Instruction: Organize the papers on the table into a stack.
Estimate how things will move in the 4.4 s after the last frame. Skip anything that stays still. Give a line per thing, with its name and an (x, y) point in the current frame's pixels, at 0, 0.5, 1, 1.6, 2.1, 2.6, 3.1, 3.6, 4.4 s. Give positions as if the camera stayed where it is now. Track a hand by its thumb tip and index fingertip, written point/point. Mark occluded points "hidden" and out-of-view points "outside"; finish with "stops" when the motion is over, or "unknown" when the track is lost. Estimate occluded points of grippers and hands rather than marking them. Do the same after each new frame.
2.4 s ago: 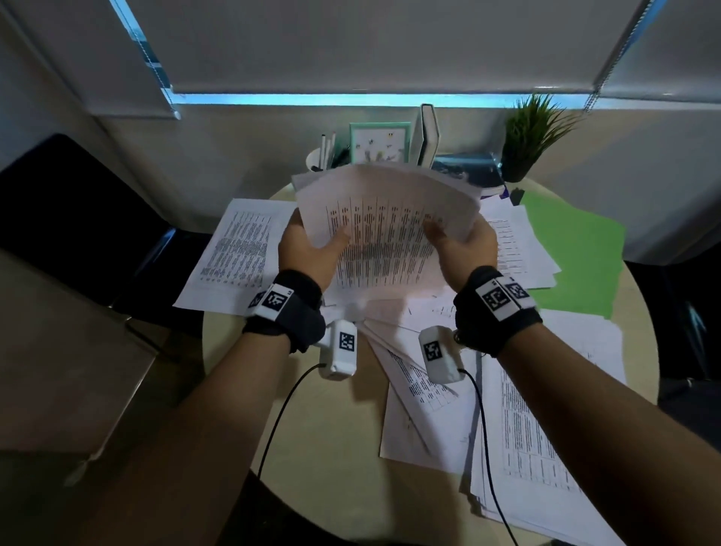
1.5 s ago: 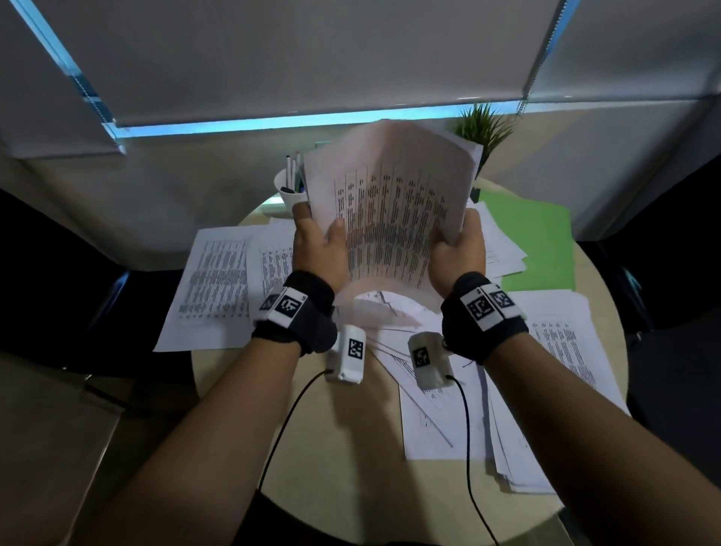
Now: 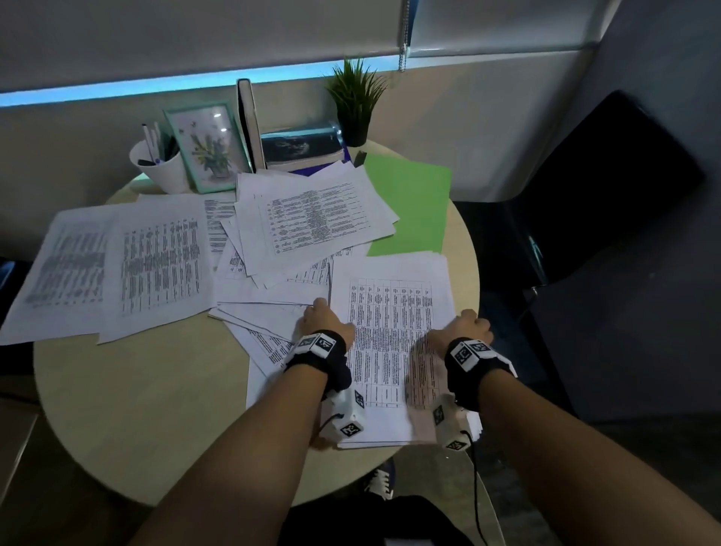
thick stack of printed papers: (392, 347) (395, 350) (394, 251) (410, 219) (406, 208) (406, 314) (406, 333) (395, 324) (395, 324)
loose bunch of printed papers: (315, 216) (315, 216) (315, 216) (315, 216) (315, 216) (315, 216) (315, 216) (315, 216) (254, 211)
left hand: (353, 325)/(324, 307) (354, 332)/(343, 318) (349, 252)/(340, 237) (376, 245)/(363, 233) (367, 233)/(355, 220) (380, 309)/(351, 290) (362, 335)/(353, 329) (300, 309)/(290, 299) (185, 310)/(174, 273)
right hand: (433, 337)/(463, 323) (419, 340)/(450, 322) (429, 242)/(440, 234) (428, 242)/(438, 229) (432, 232)/(444, 219) (439, 308)/(456, 291) (451, 320)/(458, 309) (389, 281)/(405, 268) (277, 294)/(258, 252)

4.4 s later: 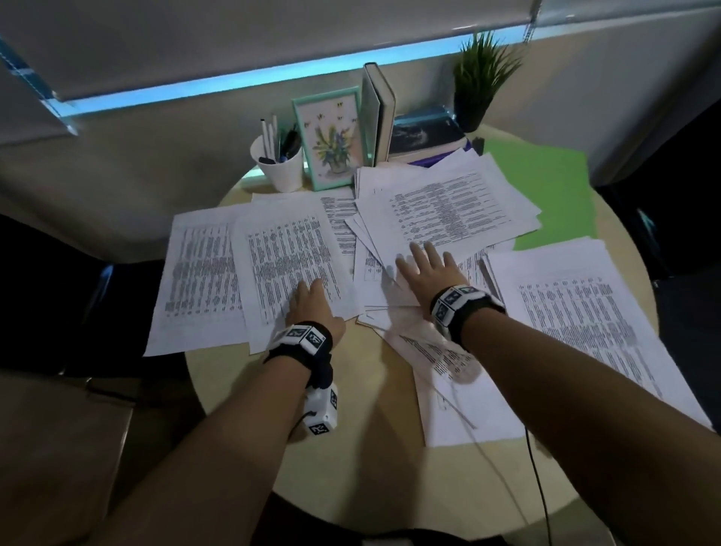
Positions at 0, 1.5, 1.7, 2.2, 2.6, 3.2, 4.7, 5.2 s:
loose bunch of printed papers: (445, 212) (312, 308) (310, 319) (305, 320) (317, 317) (292, 315) (261, 302) (248, 297)
left hand: (336, 318)/(317, 278) (330, 328)/(299, 319) (331, 358)/(313, 353) (299, 308)/(302, 322) (294, 328)/(292, 328) (343, 348)/(313, 333) (290, 293)/(285, 298) (306, 289)/(293, 288)
right hand: (430, 299)/(406, 253) (439, 334)/(430, 316) (411, 305)/(433, 318) (412, 307)/(422, 307) (440, 292)/(449, 282) (369, 310)/(399, 299) (390, 289)/(407, 285) (372, 274)/(409, 255)

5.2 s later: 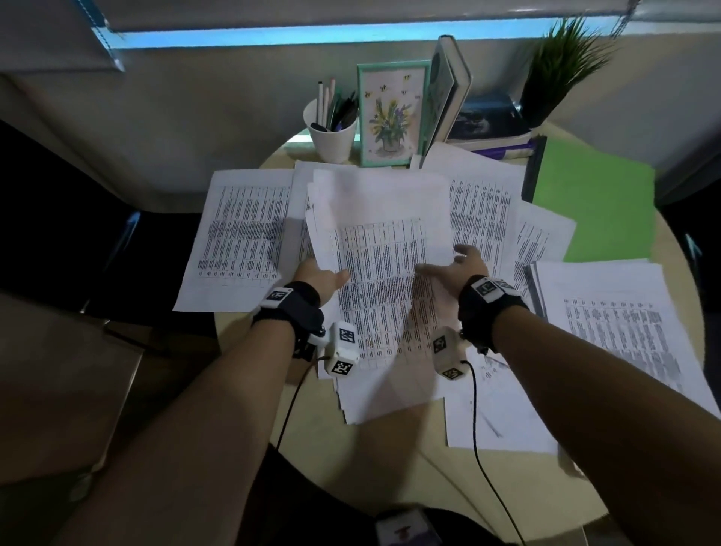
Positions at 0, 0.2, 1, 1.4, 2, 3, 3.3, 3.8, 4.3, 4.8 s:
loose bunch of printed papers: (383, 287) (407, 270) (503, 173) (487, 217) (478, 211) (503, 216) (528, 207) (629, 317) (647, 375) (632, 367)
left hand: (346, 269)/(331, 265) (369, 254)/(354, 243) (441, 180)/(422, 162) (453, 219)/(429, 205) (433, 190)/(399, 175) (452, 217)/(416, 198) (457, 231)/(444, 215) (566, 295)/(538, 270) (580, 364)/(570, 330) (593, 366)/(574, 335)
right hand: (418, 265)/(456, 250) (440, 254)/(455, 253) (568, 185)/(565, 169) (534, 226)/(539, 206) (534, 218)/(539, 191) (561, 240)/(566, 210) (580, 255)/(580, 228) outside outside (718, 360)/(706, 341)

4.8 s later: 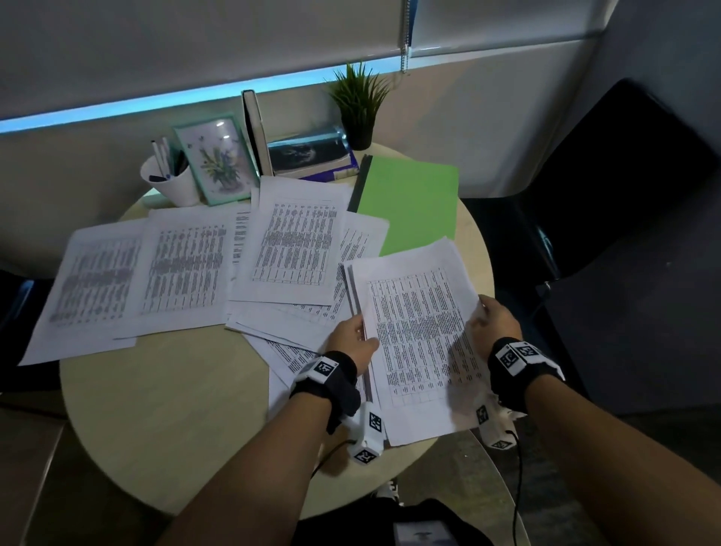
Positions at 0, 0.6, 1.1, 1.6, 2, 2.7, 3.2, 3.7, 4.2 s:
thick stack of printed papers: (415, 338) (413, 346) (410, 323) (200, 242) (145, 300) (123, 297) (90, 307) (133, 429) (132, 438)
left hand: (378, 341)/(372, 318) (390, 333)/(357, 330) (362, 323)/(355, 308) (171, 271)/(158, 254) (133, 336)/(127, 328) (107, 332)/(111, 330) (102, 339)/(95, 324) (143, 429)/(115, 427) (145, 434)/(96, 411)
right hand: (481, 315)/(479, 302) (450, 336)/(474, 326) (441, 316)/(458, 308) (270, 243)/(284, 218) (220, 303)/(232, 284) (207, 297)/(218, 284) (189, 315)/(205, 306) (206, 410)/(234, 396) (220, 405)/(249, 367)

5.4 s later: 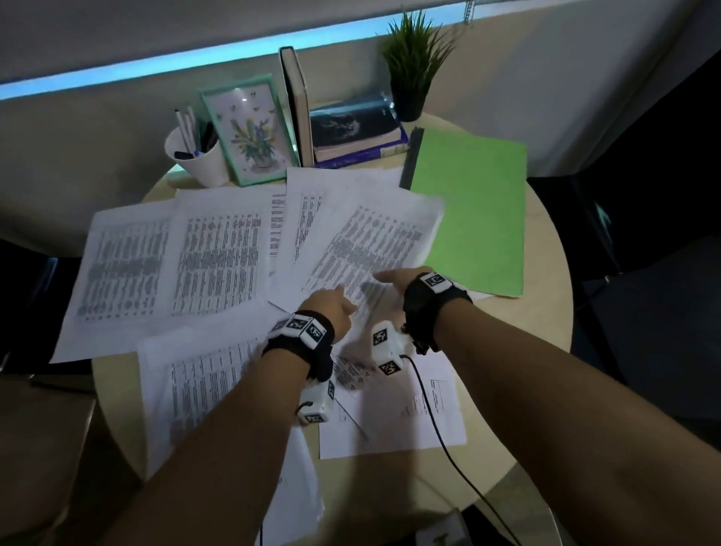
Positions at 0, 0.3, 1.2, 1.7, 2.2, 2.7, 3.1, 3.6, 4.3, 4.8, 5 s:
loose bunch of printed sheets: (360, 250) (361, 257) (399, 287) (396, 287) (378, 281) (340, 305) (331, 261) (354, 287) (371, 253) (357, 251) (354, 231)
left hand: (336, 309)/(355, 301) (339, 318)/(350, 300) (349, 284)/(285, 256) (345, 286)/(304, 257) (322, 277)/(299, 263) (312, 324)/(301, 303) (288, 296)/(281, 259) (295, 322)/(284, 297) (304, 265)/(286, 261) (290, 241)/(267, 222) (276, 227)/(253, 205)
right hand: (375, 275)/(393, 283) (369, 281)/(388, 286) (446, 307)/(455, 304) (442, 306)/(450, 302) (429, 306)/(440, 302) (383, 310)/(390, 306) (368, 296)/(382, 293) (394, 297)/(407, 298) (401, 257)/(413, 237) (410, 237)/(419, 213) (411, 221)/(417, 197)

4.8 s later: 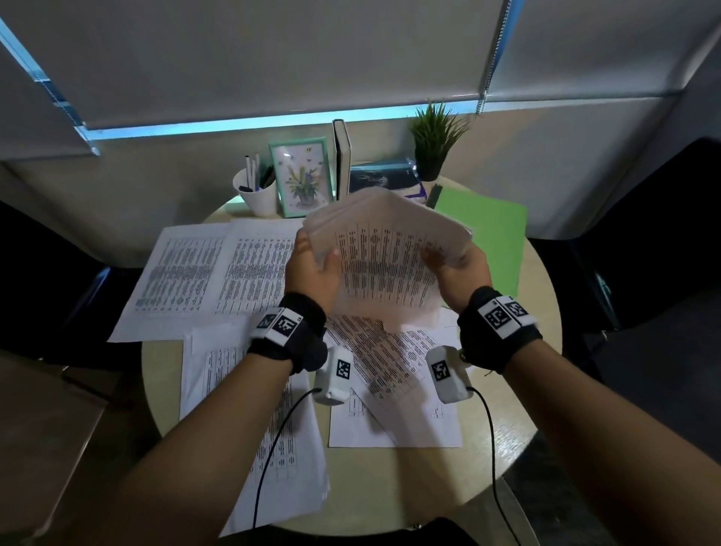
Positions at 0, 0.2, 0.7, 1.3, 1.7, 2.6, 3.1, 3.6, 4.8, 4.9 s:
loose bunch of printed sheets: (383, 257) (383, 240) (386, 236) (367, 246) (266, 335) (254, 414) hidden hidden hidden hidden
few sheets with printed tables: (216, 274) (216, 274) (216, 274) (216, 274) (216, 274) (216, 274) (209, 275) (222, 275) (188, 211) (195, 203)
left hand: (334, 246)/(318, 232) (328, 231)/(312, 216) (330, 234)/(313, 219) (302, 242)/(299, 239) (196, 303)/(188, 295) (183, 364)/(171, 358) (145, 325)/(114, 318) (171, 304)/(151, 290) (157, 206)/(156, 216) (170, 201)/(165, 212)
right hand: (424, 250)/(431, 235) (426, 238)/(431, 222) (441, 241)/(446, 234) (410, 246)/(412, 224) (298, 304)/(307, 280) (292, 341)/(302, 328) (257, 302)/(282, 294) (245, 298)/(275, 287) (271, 271)/(293, 262) (275, 262)/(295, 268)

